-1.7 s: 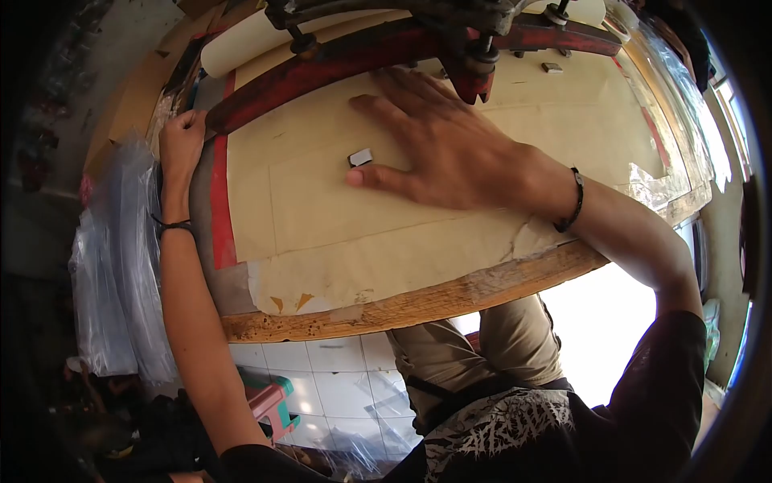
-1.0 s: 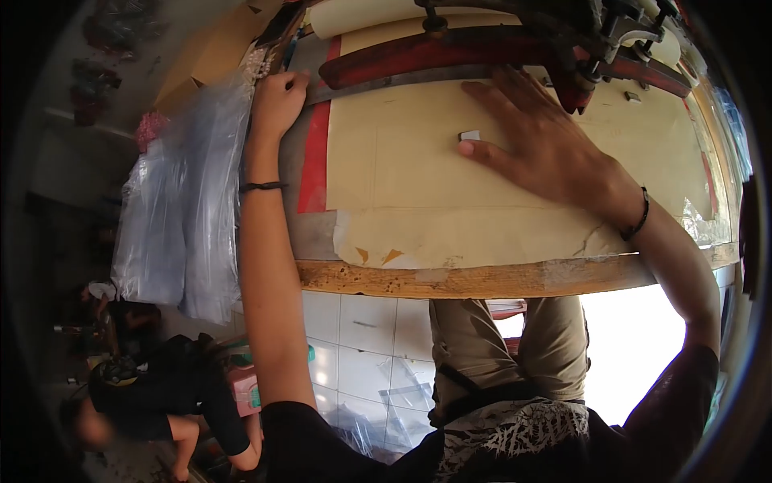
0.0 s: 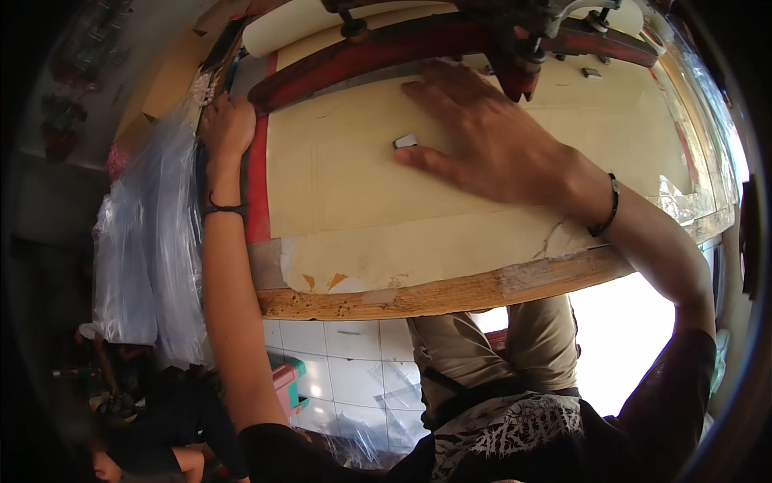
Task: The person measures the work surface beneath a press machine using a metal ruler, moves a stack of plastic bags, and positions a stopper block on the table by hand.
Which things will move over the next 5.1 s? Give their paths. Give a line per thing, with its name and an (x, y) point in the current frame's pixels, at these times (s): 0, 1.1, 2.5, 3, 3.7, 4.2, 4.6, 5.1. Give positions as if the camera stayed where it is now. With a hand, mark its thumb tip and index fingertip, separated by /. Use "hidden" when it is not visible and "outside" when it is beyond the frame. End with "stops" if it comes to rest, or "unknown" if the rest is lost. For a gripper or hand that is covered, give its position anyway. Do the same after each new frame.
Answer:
left hand: (238, 95)/(225, 95) (261, 96)/(228, 88) (261, 109)/(240, 93) (260, 111)/(242, 99) (264, 112)/(243, 97) (260, 108)/(245, 102) stops
right hand: (409, 149)/(419, 84) (409, 152)/(430, 74) (421, 152)/(416, 126) (423, 156)/(416, 131) stops

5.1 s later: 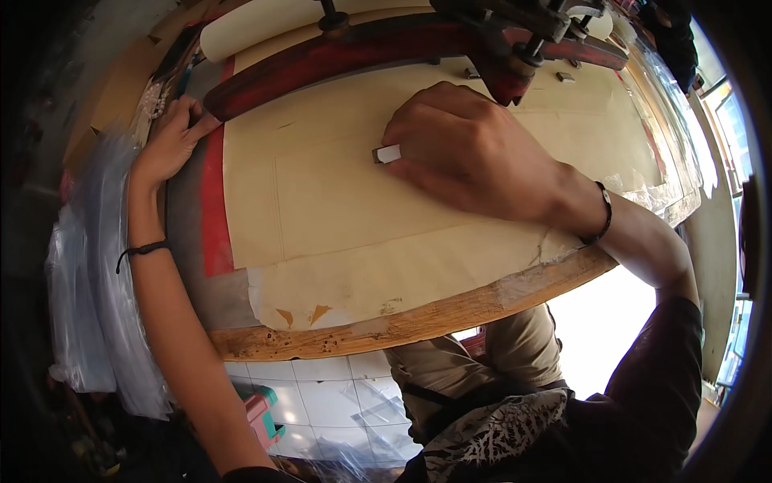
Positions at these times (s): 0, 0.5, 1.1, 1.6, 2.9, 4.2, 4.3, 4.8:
small white-topped stopper block: (387, 153) (389, 149) (392, 146) (387, 143) (358, 101) (369, 83) stops
right hand: (407, 168)/(402, 141) (403, 166)/(407, 137) (402, 162)/(412, 138) (390, 163)/(402, 134) (369, 103)/(371, 91) (378, 92)/(382, 87) (377, 96)/(385, 91) (376, 136)/(389, 97)

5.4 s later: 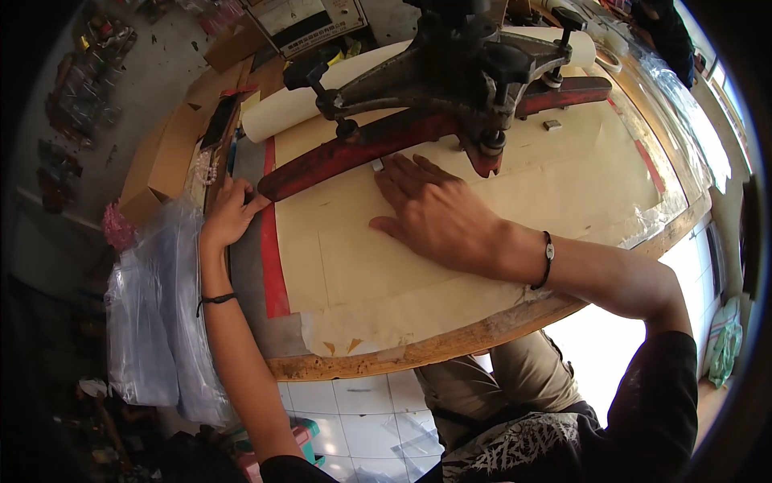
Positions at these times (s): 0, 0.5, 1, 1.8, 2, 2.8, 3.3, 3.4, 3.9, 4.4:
left hand: (269, 198)/(246, 194) (268, 198)/(246, 194) (269, 198)/(246, 194) (258, 189)/(247, 179) (271, 178)/(272, 167) (379, 199)/(380, 176) (386, 195)/(380, 165) (385, 195)/(380, 162) (373, 208)/(387, 171) (368, 213)/(385, 172)
right hand: (378, 221)/(386, 171) (380, 219)/(385, 167) (379, 219)/(398, 150) (379, 218)/(404, 148) (381, 216)/(407, 150) (385, 212)/(406, 150) (384, 211)/(404, 151) stops

